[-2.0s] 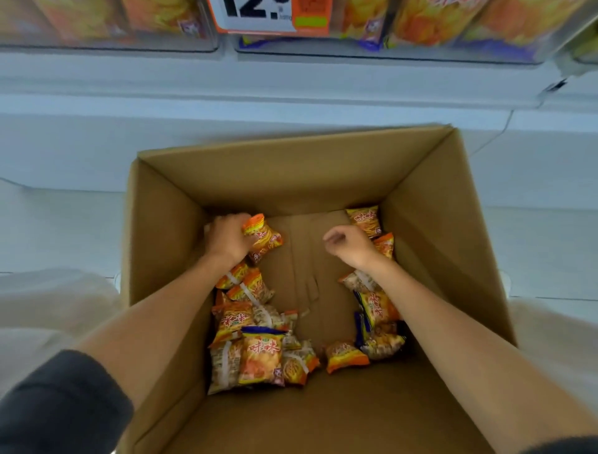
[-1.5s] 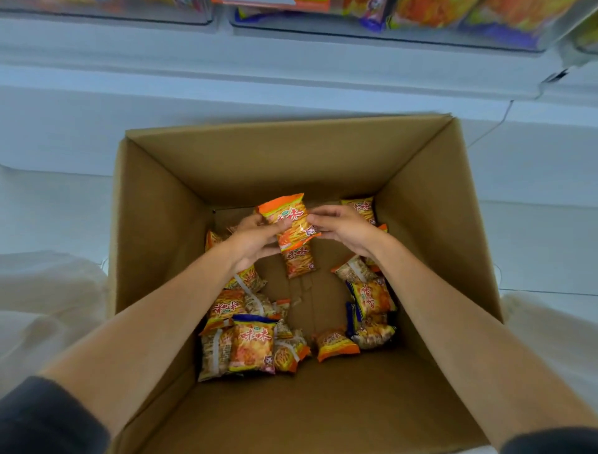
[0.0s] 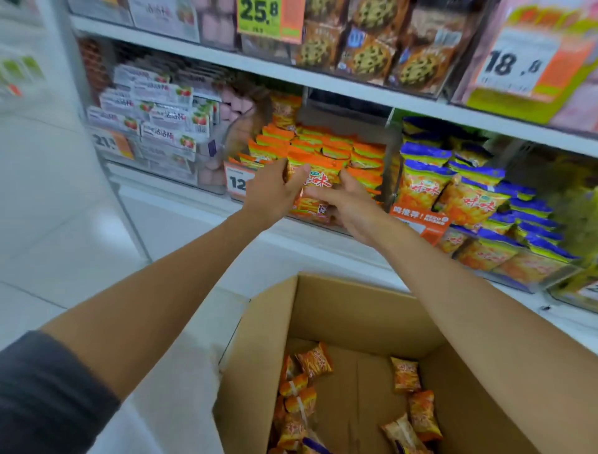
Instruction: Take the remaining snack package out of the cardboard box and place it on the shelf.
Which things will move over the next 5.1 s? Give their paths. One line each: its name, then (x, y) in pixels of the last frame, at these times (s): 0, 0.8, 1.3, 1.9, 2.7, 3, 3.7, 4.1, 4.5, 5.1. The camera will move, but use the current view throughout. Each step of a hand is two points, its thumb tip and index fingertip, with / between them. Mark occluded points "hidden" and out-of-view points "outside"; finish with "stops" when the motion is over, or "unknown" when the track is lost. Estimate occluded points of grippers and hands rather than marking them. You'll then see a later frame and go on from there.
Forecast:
orange snack packet: (316, 183) (282, 121) (278, 126) (276, 122) (276, 116) stops
orange snack packet: (315, 360) (315, 360) (315, 360) (315, 360) (315, 360) (325, 361) (339, 375) (331, 363) (346, 356) (326, 225)
orange snack packet: (406, 374) (406, 374) (406, 374) (406, 374) (406, 374) (406, 374) (406, 368) (381, 385) (366, 361) (335, 229)
left hand: (306, 164)/(287, 186) (267, 118)/(264, 107) (249, 132)/(253, 118) (246, 128)/(235, 117) (340, 328)/(337, 325) (320, 353)/(318, 351) (346, 383)/(332, 365) (341, 370)/(328, 360) (355, 341)/(359, 351) (347, 220)/(326, 203)
right hand: (298, 187)/(325, 171) (276, 124)/(298, 99) (276, 128)/(289, 104) (276, 137)/(290, 106) (382, 365)/(376, 358) (391, 400)/(385, 396) (399, 380)/(411, 364) (385, 395)/(388, 361) (366, 362)/(374, 343) (324, 236)/(354, 203)

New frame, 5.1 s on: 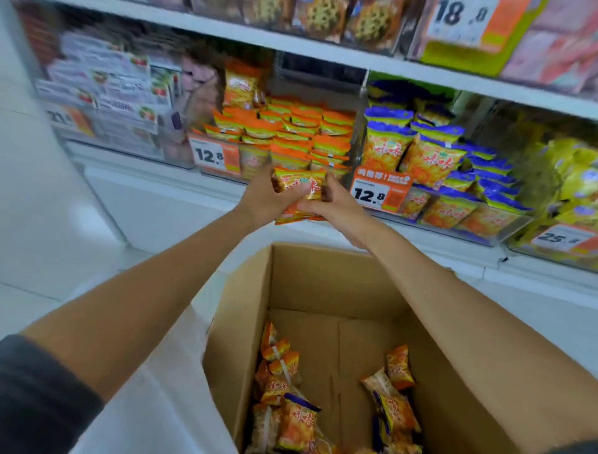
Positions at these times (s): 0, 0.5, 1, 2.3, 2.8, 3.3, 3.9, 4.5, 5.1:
orange snack packet: (292, 190) (226, 77) (228, 89) (242, 96) hidden hidden hidden hidden hidden
orange snack packet: (301, 194) (235, 86) (229, 112) (231, 106) stops
orange snack packet: (276, 350) (276, 350) (276, 350) (276, 350) (303, 341) (334, 331) (298, 323) (284, 328) (336, 317)
orange snack packet: (285, 366) (285, 366) (285, 366) (285, 366) (285, 366) (285, 366) (285, 366) (291, 369) (354, 318)
left hand: (310, 183)/(292, 169) (239, 82)/(222, 72) (223, 99)/(220, 92) (318, 253)/(312, 250) (298, 356)/(289, 339) (329, 319)/(325, 318) (295, 318)/(287, 312) (282, 326)/(269, 317) (336, 317)/(333, 305)
right hand: (288, 200)/(321, 169) (224, 97)/(259, 73) (234, 95)/(255, 77) (340, 257)/(337, 255) (357, 365)/(353, 362) (339, 348)/(341, 324) (337, 349)/(333, 341) (300, 361)/(298, 359) (353, 317)/(355, 324)

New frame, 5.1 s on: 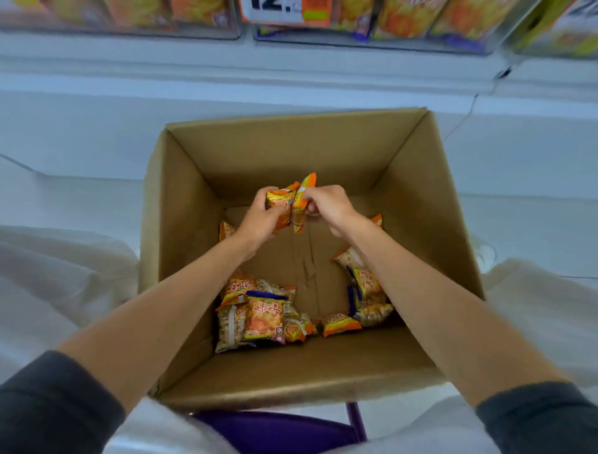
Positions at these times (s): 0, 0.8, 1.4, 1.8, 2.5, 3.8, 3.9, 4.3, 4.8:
orange snack packet: (281, 205) (207, 125) outside outside outside hidden hidden hidden hidden
orange snack packet: (303, 201) (240, 127) outside outside outside stops
orange snack packet: (227, 231) (227, 231) (227, 231) (227, 231) (227, 231) (305, 222) (304, 223) (284, 232) (266, 226)
left hand: (284, 204)/(280, 190) (239, 135)/(242, 117) outside outside outside (310, 205)/(307, 208) (309, 212)/(305, 214) (288, 219)/(284, 223) (268, 213)/(260, 217)
right hand: (304, 200)/(305, 207) (231, 145)/(241, 114) outside outside outside (307, 221)/(314, 206) (310, 215)/(314, 203) (362, 244)/(360, 235) (338, 228)/(336, 210)

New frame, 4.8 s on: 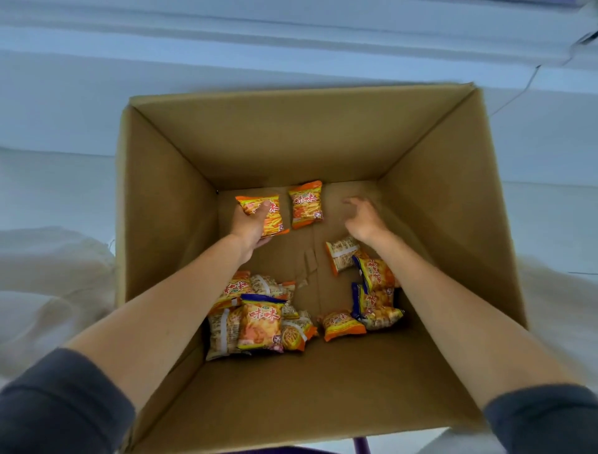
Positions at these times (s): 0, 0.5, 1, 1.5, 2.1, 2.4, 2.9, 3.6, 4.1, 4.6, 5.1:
orange snack packet: (263, 215) (253, 224) (231, 186) outside outside outside outside outside hidden hidden hidden
orange snack packet: (306, 204) (300, 215) (267, 184) outside outside outside outside outside outside stops
orange snack packet: (234, 290) (234, 290) (234, 290) (234, 290) (234, 290) (234, 290) (234, 290) (234, 290) (234, 290) (234, 290) (265, 260)
left hand: (265, 204)/(256, 207) (257, 213)/(249, 217) (268, 153)/(257, 163) unknown
right hand: (344, 220)/(343, 199) (302, 222)/(313, 210) (268, 197)/(272, 170) outside unknown

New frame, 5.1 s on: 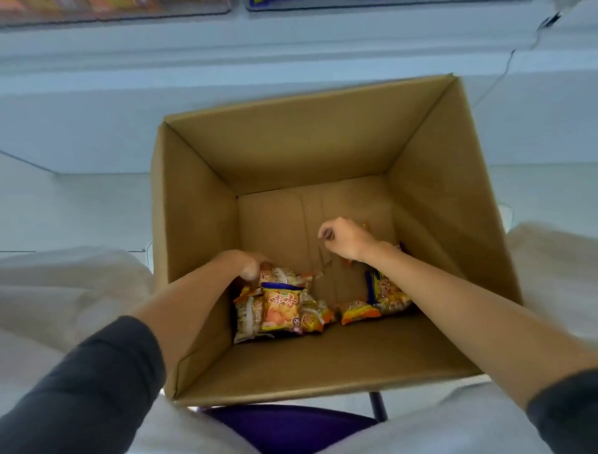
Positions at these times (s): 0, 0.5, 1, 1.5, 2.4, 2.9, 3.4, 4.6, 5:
orange snack packet: (276, 253) (310, 216) (289, 224) (278, 201) (122, 103) outside outside outside outside
orange snack packet: (351, 247) (351, 247) (354, 240) (311, 192) (178, 80) outside outside outside outside
left hand: (252, 291)/(266, 266) (304, 197)/(306, 220) (295, 219)/(290, 225) (284, 191)/(284, 195) (157, 51)/(189, 66) outside outside outside (277, 186)/(274, 183)
right hand: (327, 243)/(318, 242) (316, 220)/(315, 207) (355, 261)/(338, 237) (314, 175)/(306, 187) (175, 64)/outside outside outside outside (325, 187)/(318, 180)

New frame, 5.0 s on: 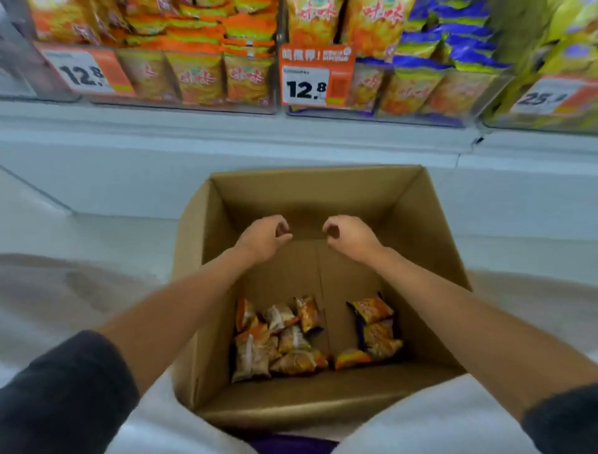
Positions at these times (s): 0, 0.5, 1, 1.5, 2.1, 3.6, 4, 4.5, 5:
blue-edged snack packet: (307, 314) (310, 316) (326, 277) (308, 285) (315, 249) outside outside outside outside
blue-edged snack packet: (371, 309) (371, 309) (371, 309) (363, 313) (334, 246) outside outside outside outside
left hand: (290, 235)/(287, 233) (315, 300)/(293, 288) (322, 280)/(311, 272) (315, 294)/(301, 285) (319, 251)/(319, 249) outside outside stops
right hand: (328, 239)/(323, 234) (364, 284)/(353, 285) (338, 280)/(340, 269) (377, 321)/(352, 297) (328, 235)/(337, 240) outside outside outside (402, 3)/outside

